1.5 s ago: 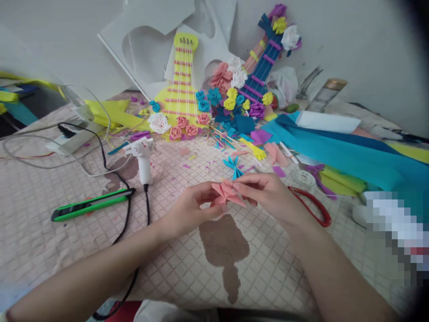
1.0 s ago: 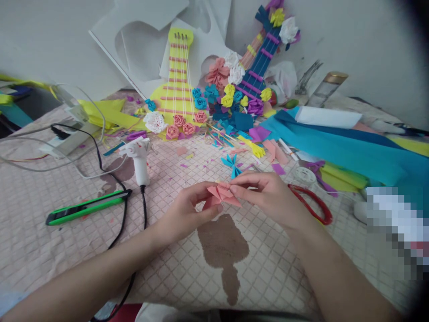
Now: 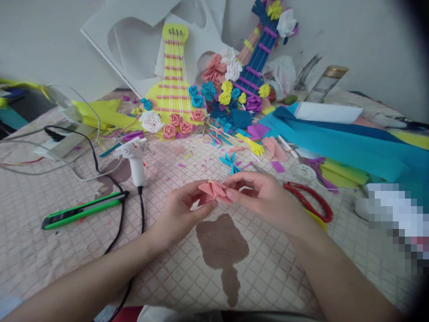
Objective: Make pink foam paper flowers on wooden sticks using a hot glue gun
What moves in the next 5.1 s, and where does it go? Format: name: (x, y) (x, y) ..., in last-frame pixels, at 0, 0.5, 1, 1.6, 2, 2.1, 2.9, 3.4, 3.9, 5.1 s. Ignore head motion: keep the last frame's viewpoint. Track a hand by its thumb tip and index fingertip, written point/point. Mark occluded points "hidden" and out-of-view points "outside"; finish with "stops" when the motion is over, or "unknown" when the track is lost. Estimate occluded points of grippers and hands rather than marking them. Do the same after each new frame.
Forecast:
pink foam paper flower: (214, 192) (215, 192) (213, 192) (204, 186) (199, 181) (205, 188) (211, 188) (193, 172) (190, 171) (231, 177)
thin wooden stick: hidden hidden hidden (225, 184) (229, 177) (227, 180) (228, 175) (310, 156) hidden hidden
left hand: (217, 203)/(221, 195) (217, 203)/(220, 195) (217, 204)/(218, 189) (212, 193)/(209, 183) (205, 185)/(198, 169) (209, 194)/(203, 171) (215, 193)/(211, 175) (201, 174)/(202, 175) (198, 176)/(193, 163) (239, 183)/(230, 177)
right hand: (226, 191)/(221, 189) (228, 189)/(222, 188) (226, 190)/(225, 186) (232, 189)/(229, 184) (239, 181)/(236, 178) (234, 177)/(231, 175) (232, 181)/(232, 172) (322, 172)/(317, 167) outside (233, 177)/(232, 177)

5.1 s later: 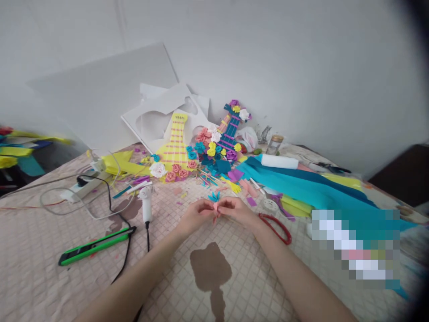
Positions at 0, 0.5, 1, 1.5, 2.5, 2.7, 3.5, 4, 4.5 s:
pink foam paper flower: (216, 209) (214, 216) (211, 223) (213, 217) (207, 210) (204, 204) (205, 209) (209, 217) (211, 219)
thin wooden stick: hidden hidden hidden hidden (236, 221) (227, 216) (230, 204) (218, 212) (222, 214)
left hand: (220, 213)/(216, 210) (219, 217)/(212, 217) (217, 214)/(214, 217) (214, 213)/(212, 216) (208, 210)/(206, 211) (204, 204)/(204, 206) (206, 206)/(207, 213) (211, 215)/(215, 217) (213, 213)/(216, 219)
right hand: (217, 209)/(217, 209) (216, 216)/(217, 217) (212, 221)/(216, 220) (213, 214)/(217, 215) (227, 203)/(227, 204) (226, 218)/(227, 220) (232, 205)/(230, 207) (222, 213)/(221, 218) (223, 215)/(220, 217)

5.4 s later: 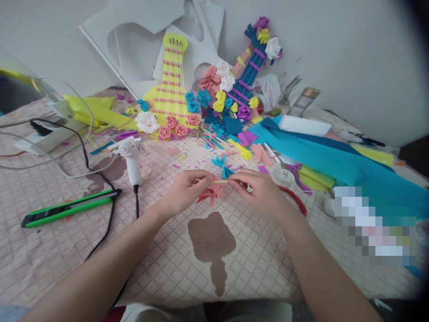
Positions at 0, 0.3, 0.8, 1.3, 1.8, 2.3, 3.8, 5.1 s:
thin wooden stick: (228, 182) (230, 185) (229, 185) (232, 181) (230, 186) (233, 187) (240, 209) (229, 185)
left hand: (214, 180)/(217, 190) (217, 185)/(222, 188) (218, 188)/(227, 184) (218, 182)/(222, 181) (222, 186)/(224, 189) (221, 185)/(227, 188) (223, 189)/(225, 188) (223, 186)/(221, 170)
right hand: (231, 183)/(228, 186) (226, 186)/(222, 187) (221, 191)/(223, 189) (222, 192)/(227, 190) (225, 187)/(222, 194) (226, 187)/(226, 192) (227, 187)/(225, 188) (227, 187)/(226, 188)

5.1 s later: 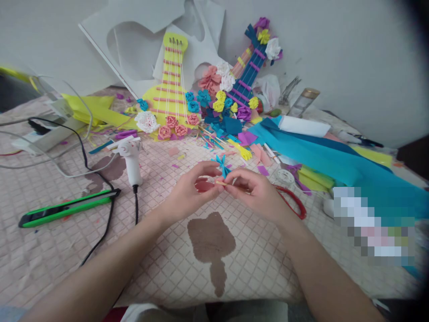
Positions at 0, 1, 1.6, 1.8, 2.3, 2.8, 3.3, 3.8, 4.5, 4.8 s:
pink foam paper flower: (210, 184) (214, 186) (215, 194) (215, 193) (215, 191) (217, 192) (216, 192) (217, 185) (219, 188) (217, 184)
thin wooden stick: (229, 185) (227, 186) (233, 188) (235, 187) (240, 186) (241, 187) (241, 189) hidden hidden hidden
left hand: (223, 186)/(221, 170) (225, 187)/(223, 189) (221, 184)/(221, 193) (221, 185)/(222, 193) (225, 189)/(226, 185) (227, 191)/(229, 186) (224, 186)/(227, 188) (229, 189)/(227, 184) (227, 184)/(226, 188) (225, 183)/(224, 184)

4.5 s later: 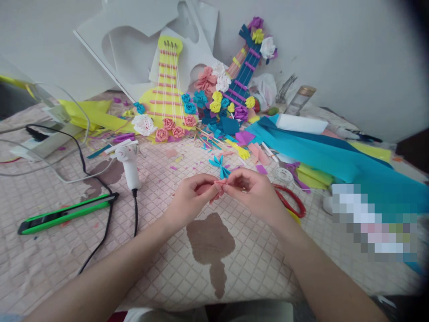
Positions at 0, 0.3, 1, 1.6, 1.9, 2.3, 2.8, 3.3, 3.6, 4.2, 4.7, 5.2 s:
white hot glue gun: (129, 161) (129, 161) (129, 161) (129, 161) (129, 161) (129, 161) (129, 161) (129, 161) (129, 161) (127, 165) (126, 169) (155, 233)
left hand: (223, 185)/(224, 188) (222, 184)/(221, 185) (217, 182)/(218, 185) (220, 184)/(221, 187) (219, 179)/(217, 192) (219, 179)/(217, 193) (218, 180)/(216, 194) (217, 180)/(217, 194) (201, 166)/(208, 169) unknown
right hand: (223, 186)/(228, 186) (225, 184)/(227, 185) (225, 184)/(229, 183) (225, 185)/(228, 185) (223, 185)/(221, 185) (224, 184)/(220, 186) (223, 187)/(220, 189) (223, 186)/(221, 192) (222, 184)/(223, 190) (225, 183)/(224, 187) (226, 182)/(225, 186) (221, 187)/(220, 192)

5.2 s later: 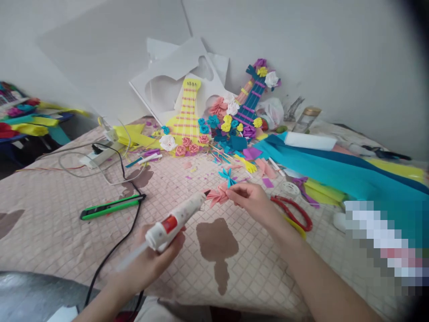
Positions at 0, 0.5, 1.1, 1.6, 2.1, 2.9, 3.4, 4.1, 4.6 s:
pink foam paper flower: (219, 195) (210, 204) (210, 208) stops
white hot glue gun: (173, 224) (188, 248) (191, 245) (193, 246) (192, 245) (192, 246) (192, 244) stops
left hand: (181, 237)/(180, 235) (171, 242)/(182, 235) (173, 234)/(178, 234) (178, 233)/(178, 236) (176, 233)/(176, 238) (173, 233)/(173, 243) (174, 231)/(171, 243) (173, 233)/(170, 245) (169, 235)/(174, 240)
right hand: (226, 192)/(226, 198) (221, 201)/(220, 207) (219, 204)/(218, 210) (219, 206)/(217, 211) (218, 207)/(216, 213) stops

